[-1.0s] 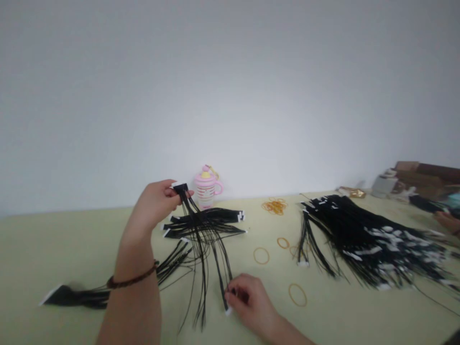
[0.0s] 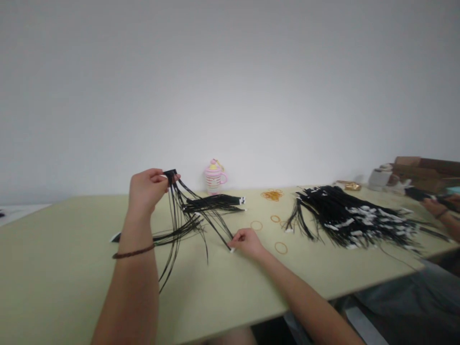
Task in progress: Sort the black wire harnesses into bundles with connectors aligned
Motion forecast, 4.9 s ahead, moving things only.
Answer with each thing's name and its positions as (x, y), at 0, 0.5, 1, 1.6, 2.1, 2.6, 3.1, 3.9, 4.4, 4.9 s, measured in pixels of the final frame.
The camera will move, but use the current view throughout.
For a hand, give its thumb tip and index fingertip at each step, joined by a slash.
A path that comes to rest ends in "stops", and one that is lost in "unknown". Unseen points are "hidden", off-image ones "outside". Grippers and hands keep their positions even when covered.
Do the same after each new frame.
black wire harness with white connectors: (187, 210) (184, 209) (184, 210) (185, 212) (186, 212) (187, 210) (187, 211) (190, 211) (188, 210) (198, 205)
right hand: (229, 240)/(231, 243) (227, 241)/(231, 246) (225, 247)/(231, 248) (227, 242)/(232, 247) (227, 242)/(232, 247) (227, 243)/(231, 247) (225, 249)/(231, 249) (243, 225)/(246, 229) (241, 239)/(243, 241) (225, 241)/(226, 238)

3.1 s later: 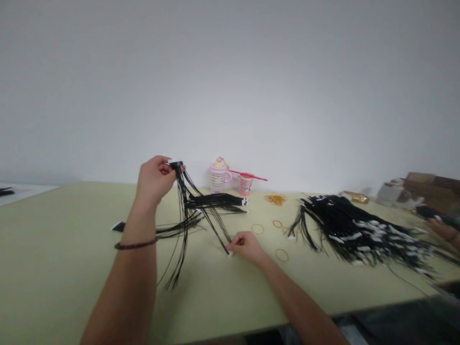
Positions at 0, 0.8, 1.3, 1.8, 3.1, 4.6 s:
black wire harness with white connectors: (190, 206) (194, 206) (192, 205) (203, 202) (218, 188) (211, 198)
left hand: (186, 170)/(177, 166) (190, 168)/(183, 170) (193, 167)/(187, 169) (208, 166)/(203, 167) (224, 156)/(223, 161) (214, 160)/(211, 160)
right hand: (225, 248)/(232, 249) (245, 226)/(248, 230) (242, 240)/(244, 243) (226, 241)/(227, 238) (225, 240)/(221, 248) (227, 245)/(232, 257)

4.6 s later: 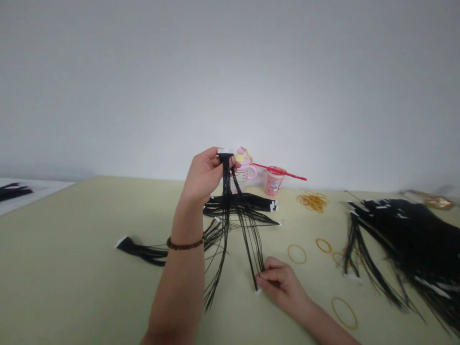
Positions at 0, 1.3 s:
black wire harness with white connectors: (236, 216) (240, 230)
left hand: (239, 159)/(235, 158) (209, 193)/(200, 179)
right hand: (258, 279)/(265, 297) (259, 257)/(261, 250)

